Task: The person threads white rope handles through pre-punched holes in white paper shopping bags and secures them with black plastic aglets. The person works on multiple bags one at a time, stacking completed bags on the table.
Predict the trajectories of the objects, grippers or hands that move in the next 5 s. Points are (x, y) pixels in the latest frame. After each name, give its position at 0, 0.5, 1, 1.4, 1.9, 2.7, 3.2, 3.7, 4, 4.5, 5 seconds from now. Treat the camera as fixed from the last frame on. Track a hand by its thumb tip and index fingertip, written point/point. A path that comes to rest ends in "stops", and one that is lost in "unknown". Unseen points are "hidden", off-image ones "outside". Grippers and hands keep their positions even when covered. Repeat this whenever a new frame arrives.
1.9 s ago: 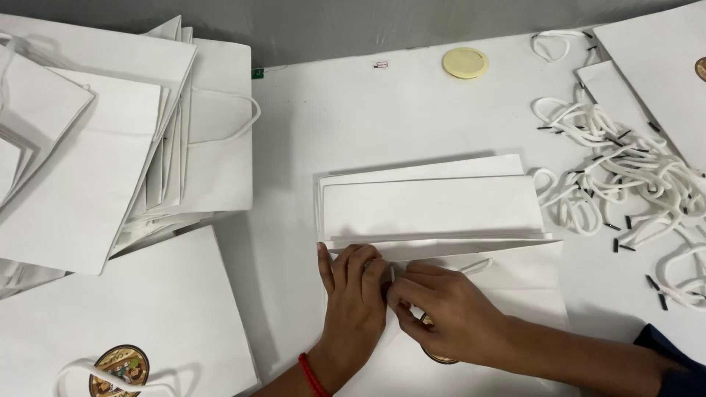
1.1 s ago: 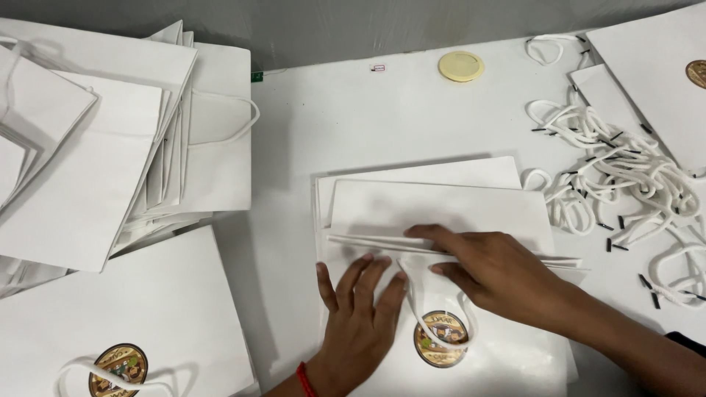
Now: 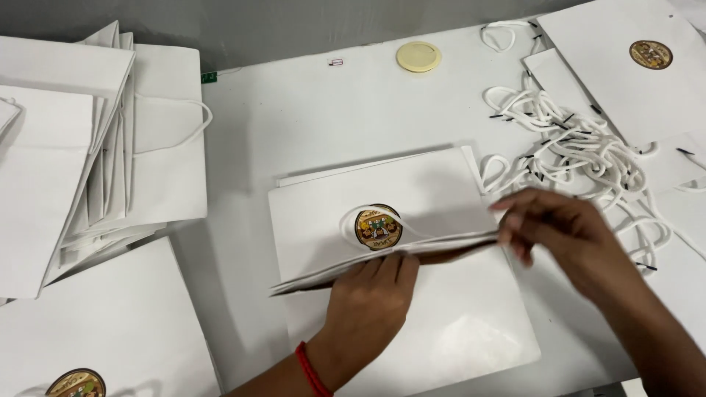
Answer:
white rope handle with black tips: (495, 173) (503, 175) (472, 253) (468, 262) (438, 287) (431, 265) (430, 262) (442, 268) (439, 265) (421, 300) (477, 315)
left hand: (398, 274)/(400, 268) (421, 249)/(399, 251) (412, 231)/(396, 233) (412, 230)/(395, 234) (411, 232)/(393, 237) (413, 237)/(401, 231) (400, 246)/(413, 234) (425, 262)/(411, 256) (412, 255)/(412, 249) (407, 250)/(411, 241) (457, 333)/(469, 278)
right hand: (515, 223)/(497, 214) (519, 190)/(520, 182) (497, 245)/(492, 236) (513, 264)/(502, 251) (483, 298)/(468, 286) (447, 235)/(439, 225) (444, 236)/(441, 223) (449, 259)/(437, 243) (463, 252)/(463, 236) (434, 317)/(423, 305) (485, 330)/(481, 309)

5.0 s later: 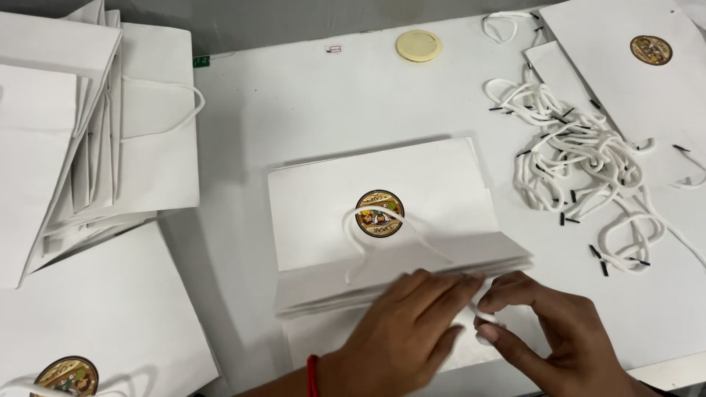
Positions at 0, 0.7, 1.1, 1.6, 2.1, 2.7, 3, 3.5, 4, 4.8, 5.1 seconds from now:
white paper bag with round logo: (392, 259) (397, 267) (397, 268) (401, 272) (398, 272) (391, 267) (393, 268) (396, 268) (399, 269) (404, 270) (405, 269)
white rope handle with black tips: (375, 210) (376, 221) (375, 220) (377, 213) (367, 208) (355, 205) (361, 206) (356, 208) (367, 211) (374, 212) (375, 210)
white rope handle with black tips: (482, 316) (486, 295) (381, 322) (444, 292) (435, 255) (363, 254) (357, 256) (405, 289) (404, 303) (435, 279) (400, 309)
left hand: (462, 335)/(479, 279) (398, 365)/(410, 333) (356, 345)/(359, 322) (341, 281)/(346, 274) (342, 245)/(349, 243) (338, 260)/(352, 250) (340, 267)/(348, 267) (360, 267)/(356, 267) (366, 276)/(357, 277) (353, 271)/(355, 269) (357, 267)/(354, 267)
right hand: (489, 331)/(485, 310) (576, 287)/(576, 270) (414, 363)/(398, 343) (405, 355)/(405, 339) (356, 287)/(375, 283) (358, 274)/(359, 268) (351, 263)/(360, 257) (387, 261)/(367, 252) (391, 276)/(381, 270) (395, 317)/(371, 281) (381, 371)/(362, 338)

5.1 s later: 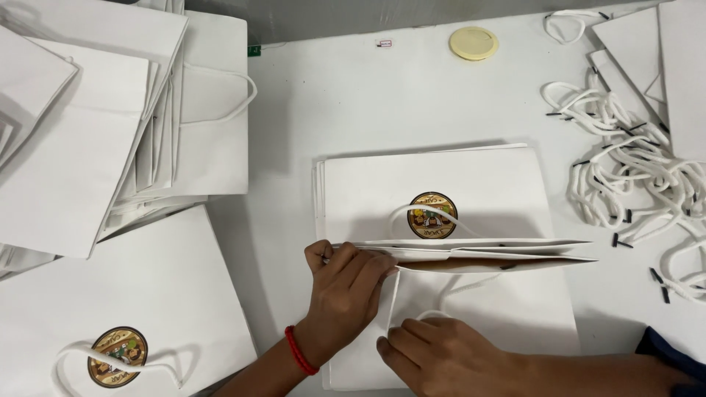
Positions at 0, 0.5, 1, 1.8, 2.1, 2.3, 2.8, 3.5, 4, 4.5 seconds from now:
white paper bag with round logo: (447, 269) (452, 262) (448, 261) hidden hidden hidden (196, 266) stops
white rope handle with black tips: (422, 207) (432, 214) (427, 220) hidden hidden hidden (168, 293) stops
white rope handle with black tips: (430, 309) (437, 368) (434, 377) hidden hidden hidden hidden hidden hidden hidden
white rope handle with black tips: hidden hidden hidden hidden hidden hidden hidden (675, 223) (657, 233) (641, 241)
left hand: (390, 264)/(387, 263) (352, 288)/(346, 270) (350, 299)/(343, 259) unknown
right hand: (409, 368)/(390, 334) (534, 339)/(514, 312) (550, 284)/(574, 250) (536, 292)/(531, 276) (521, 284)/(522, 243) (525, 280)/(525, 238) (592, 214)/(591, 179) (659, 227)/(650, 210) unknown

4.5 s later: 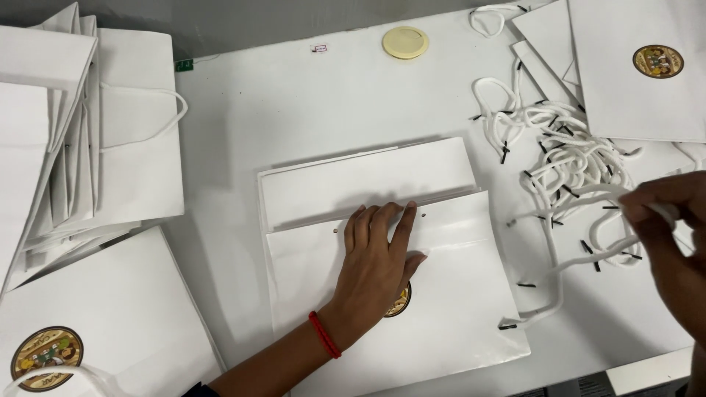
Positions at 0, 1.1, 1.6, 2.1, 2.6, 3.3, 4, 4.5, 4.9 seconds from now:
white rope handle with black tips: (574, 237) (535, 255) (465, 249) (494, 289) (487, 290) (473, 285) (473, 287) (460, 283) (467, 290)
white rope handle with black tips: (557, 281) (572, 297) (586, 273) stops
left hand: (424, 255)/(409, 207) (425, 256)/(408, 207) (424, 256)/(407, 209) (427, 259)/(406, 209) (426, 258)/(404, 209) (424, 257)/(407, 217) (420, 257)/(416, 231) (417, 256)/(413, 225) (420, 257)/(411, 220)
right hand: (634, 200)/(637, 204) (570, 284)/(539, 262) (455, 224)/(423, 219) (436, 235)/(434, 228) (449, 236)/(429, 227) (438, 231)/(435, 222) (435, 229)/(427, 214) (439, 231)/(430, 213) (440, 239)/(443, 228)

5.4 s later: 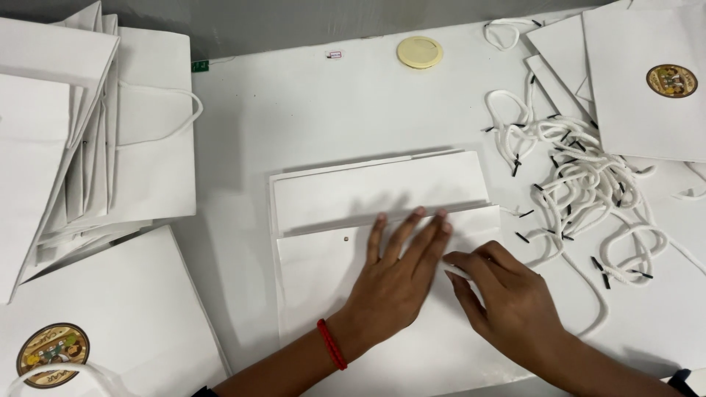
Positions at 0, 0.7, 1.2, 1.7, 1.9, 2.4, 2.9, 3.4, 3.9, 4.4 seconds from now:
white rope handle with black tips: (461, 273) (439, 269) (354, 251) (381, 259) (381, 259) (387, 256) (356, 254) (383, 271) (382, 257) (351, 279)
left hand: (438, 272)/(440, 225) (393, 298)/(389, 251) (361, 279)/(327, 240) (359, 283)/(329, 244) (358, 283)/(330, 246) (357, 284)/(332, 249) (360, 287)/(338, 254) (353, 279)/(336, 253) (352, 281)/(335, 250) (346, 289)/(335, 263)
right hand: (455, 279)/(454, 264) (500, 248)/(483, 234) (357, 260)/(350, 256) (353, 265)/(352, 261) (352, 262)/(354, 261) (363, 274)/(350, 261) (353, 257)/(346, 243) (351, 249)/(349, 243) (360, 275)/(366, 268) (362, 300)/(367, 281)

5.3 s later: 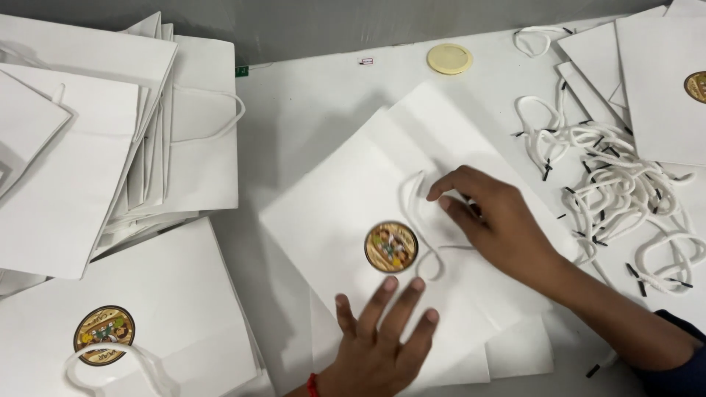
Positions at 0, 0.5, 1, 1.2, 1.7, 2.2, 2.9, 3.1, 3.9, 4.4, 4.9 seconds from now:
white paper bag with round logo: (414, 232) (409, 238) (414, 257) (419, 255) (413, 277) stops
white rope handle with black tips: (425, 243) (398, 225) (400, 240) (403, 237) hidden hidden hidden hidden (368, 241) stops
white rope handle with black tips: (582, 248) (582, 248) (582, 248) (582, 248) (582, 248) (542, 234) (499, 229) (497, 229) (470, 226) (468, 239) (470, 236)
left hand: (423, 322)/(423, 305) (428, 326)/(431, 290) (416, 316)/(423, 288) (411, 307)/(415, 281) (429, 260)/(419, 259) (440, 250)/(414, 252) (437, 252)/(415, 253) (437, 252)/(423, 245) (425, 258)/(437, 250) stops
right hand: (442, 214)/(434, 200) (462, 271)/(441, 243) (491, 317)/(451, 273) (506, 326)/(451, 275) (562, 202)/(551, 193) (540, 205)/(539, 200) (466, 261)/(461, 251) (464, 264)/(458, 250) (461, 254)/(462, 239) (458, 254)/(459, 246) (468, 259)/(460, 238)

